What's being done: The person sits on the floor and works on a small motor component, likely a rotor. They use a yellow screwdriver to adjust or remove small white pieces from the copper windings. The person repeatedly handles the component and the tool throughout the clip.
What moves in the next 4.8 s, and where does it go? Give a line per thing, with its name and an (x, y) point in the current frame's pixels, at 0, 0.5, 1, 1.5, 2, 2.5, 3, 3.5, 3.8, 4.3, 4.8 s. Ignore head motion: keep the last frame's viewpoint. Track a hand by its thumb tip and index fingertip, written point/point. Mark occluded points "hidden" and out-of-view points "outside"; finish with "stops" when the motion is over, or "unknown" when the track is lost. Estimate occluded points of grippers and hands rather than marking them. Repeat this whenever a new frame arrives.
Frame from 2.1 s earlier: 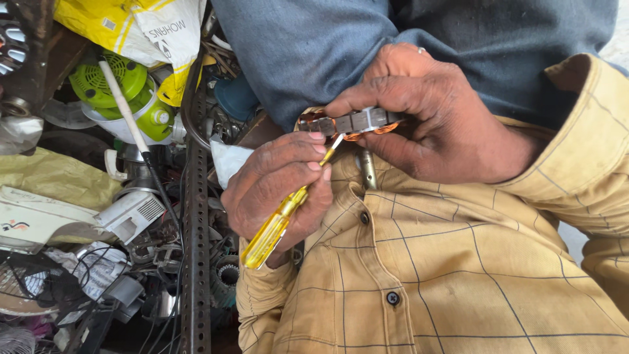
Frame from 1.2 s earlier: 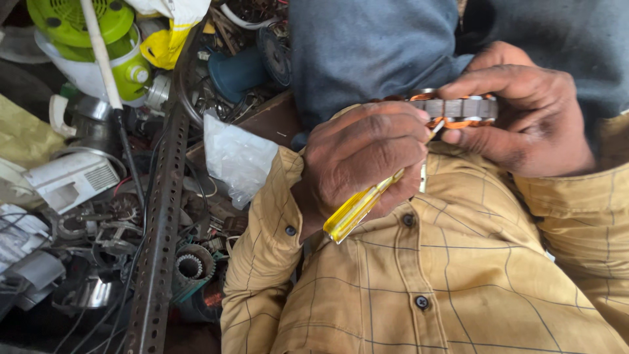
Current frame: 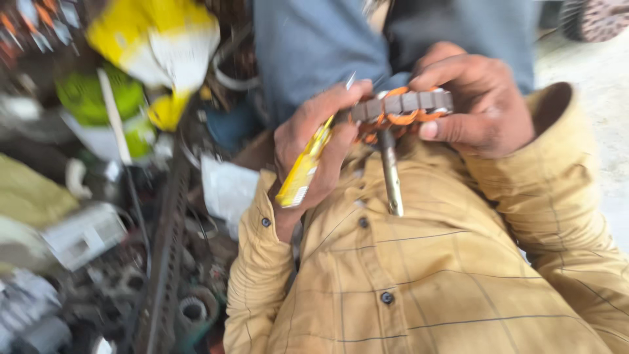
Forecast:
copper-wound motor stator with shaft: (391, 108) (411, 162) (419, 171) (408, 160) (416, 173) (426, 175) (423, 179) (409, 190) (408, 187) (406, 188) (423, 166)
yellow screwdriver: (313, 152) (360, 230) (377, 226) (341, 217) (324, 201) (366, 247) (369, 255) (331, 240) (348, 250) (349, 214) (368, 258)
left hand: (358, 129)/(352, 97) (393, 192)/(391, 162) (398, 191)/(400, 162) (377, 194)/(357, 156) (360, 202)/(345, 155) (402, 210)/(420, 202) (411, 213)/(421, 205) (400, 232)/(395, 207) (406, 228)/(395, 206) (417, 219)/(399, 204) (413, 213)/(422, 204)
right hand: (422, 140)/(419, 100) (450, 171)/(418, 137) (444, 177)/(425, 151) (438, 175)/(427, 145) (432, 175)/(408, 153) (431, 204)/(408, 172) (431, 210)/(406, 182) (413, 225)/(384, 199) (411, 223)/(379, 198) (412, 223)/(381, 201) (435, 189)/(409, 167)

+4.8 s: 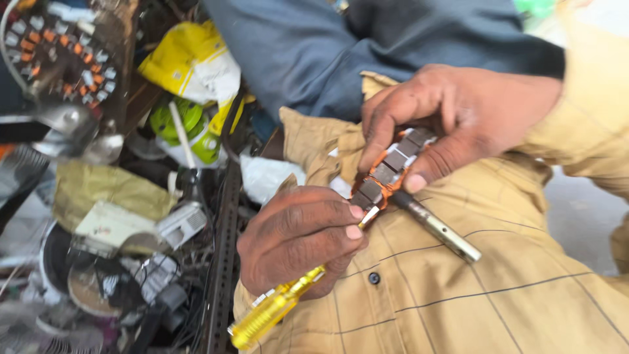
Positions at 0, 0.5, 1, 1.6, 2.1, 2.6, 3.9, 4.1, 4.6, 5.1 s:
copper-wound motor stator with shaft: (389, 172) (402, 167) stops
yellow screwdriver: (295, 290) (342, 293) (349, 291) (336, 286) (332, 275) (340, 277) (323, 268) (318, 265) (323, 276) (305, 250)
left hand: (370, 231)/(354, 228) (383, 247)/(393, 217) (390, 247)/(402, 213) (382, 252)/(398, 212) (394, 211)/(391, 202) (393, 228)/(394, 205) (383, 241)/(390, 212) (382, 236)/(381, 211) (379, 243)/(384, 211) (391, 214)/(372, 197)
right hand: (410, 196)/(371, 177) (427, 192)/(381, 173) (430, 195)/(386, 176) (429, 195)/(383, 177) (427, 188)/(384, 172) (427, 191)/(383, 173) (429, 199)/(382, 177) (427, 195)/(382, 177) (422, 195)/(375, 176) (416, 198)/(376, 181)

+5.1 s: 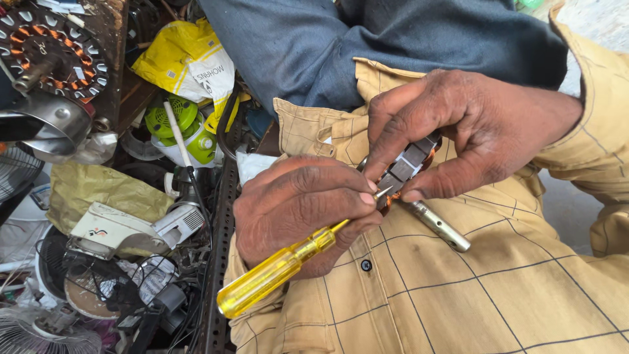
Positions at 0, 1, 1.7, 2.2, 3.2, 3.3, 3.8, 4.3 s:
copper-wound motor stator with shaft: (403, 169) (402, 179) (403, 171) (399, 188) (326, 60) (328, 64) (324, 66) (330, 72)
yellow screwdriver: (300, 254) (290, 259) (303, 276) (281, 256) (267, 128) (251, 131) (256, 127) (262, 124)
left hand: (387, 218)/(368, 200) (385, 227)/(373, 215) (376, 229)/(371, 220) (366, 237)/(357, 229) (287, 85)/(274, 66) (264, 82)/(252, 64) (175, 75)/(170, 83) (317, 91)/(300, 84)
right hand: (412, 202)/(372, 185) (416, 204)/(375, 188) (415, 200)/(378, 186) (418, 202)/(378, 188) (357, 76)/(335, 40) (356, 81)/(331, 42) (358, 85)/(334, 46) (345, 101)/(325, 62)

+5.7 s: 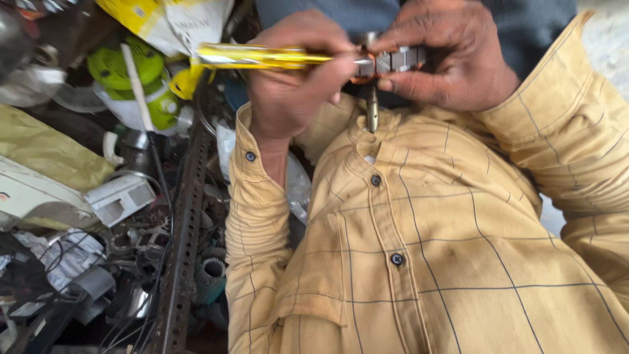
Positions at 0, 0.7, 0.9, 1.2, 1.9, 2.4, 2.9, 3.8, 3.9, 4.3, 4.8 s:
copper-wound motor stator with shaft: (378, 63) (377, 71) (375, 79) (378, 65) (387, 40) (382, 53) (378, 48) (376, 54) (377, 54) (377, 53) (385, 58)
small white insulation piece: hidden hidden hidden hidden hidden (368, 92) (377, 65) (376, 69) (378, 67) (378, 63) (381, 70)
right hand: (387, 89)/(383, 54) (396, 93)/(389, 57) (391, 93)/(385, 59) (403, 87)/(392, 44) (402, 56)/(406, 27) (397, 71)/(398, 41) (389, 72)/(387, 39) (385, 78)/(388, 45) (386, 78)/(389, 44) (387, 75)/(387, 42) (387, 82)/(392, 43)

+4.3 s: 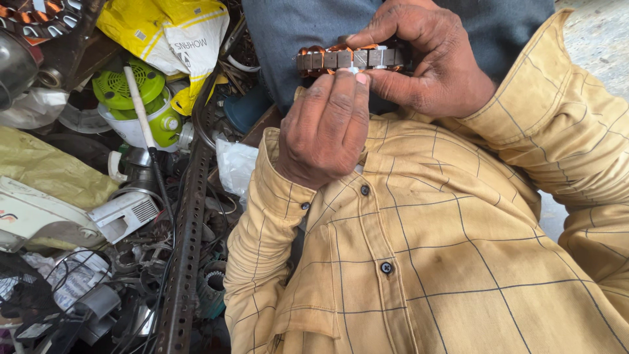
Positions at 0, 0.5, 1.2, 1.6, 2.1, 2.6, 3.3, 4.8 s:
copper-wound motor stator with shaft: (352, 60) (360, 65) (351, 82) (342, 84) (340, 81) (346, 65) (344, 76) (336, 84)
small white insulation piece: (353, 70) (357, 76) (347, 97) (342, 109) (338, 86) hidden hidden hidden
left hand: (350, 96)/(357, 72) (355, 79)/(342, 49) (356, 132)/(341, 113) (347, 121)/(330, 102) (337, 96)/(324, 79) (341, 83)/(352, 70) (332, 98)/(323, 64) outside
right hand: (364, 80)/(361, 49) (364, 88)/(366, 51) (365, 127)/(375, 82) (358, 120)/(363, 73) (346, 105)/(351, 63) (353, 81)/(342, 52) (369, 97)/(351, 64) (357, 101)/(344, 69)

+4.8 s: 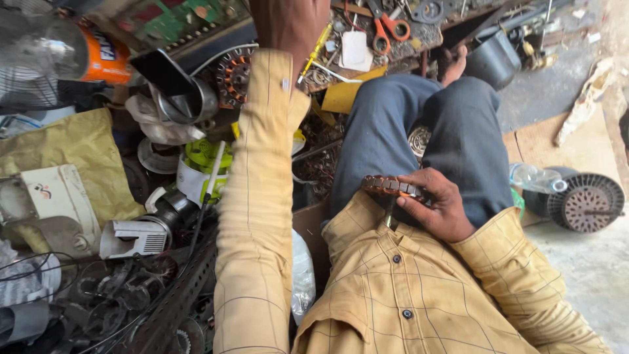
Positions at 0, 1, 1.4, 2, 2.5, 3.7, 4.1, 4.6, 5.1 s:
right hand: (402, 202)/(401, 182) (396, 203)/(396, 182) (399, 208)/(398, 186) (395, 199)/(394, 177) (402, 191)/(398, 172) stops

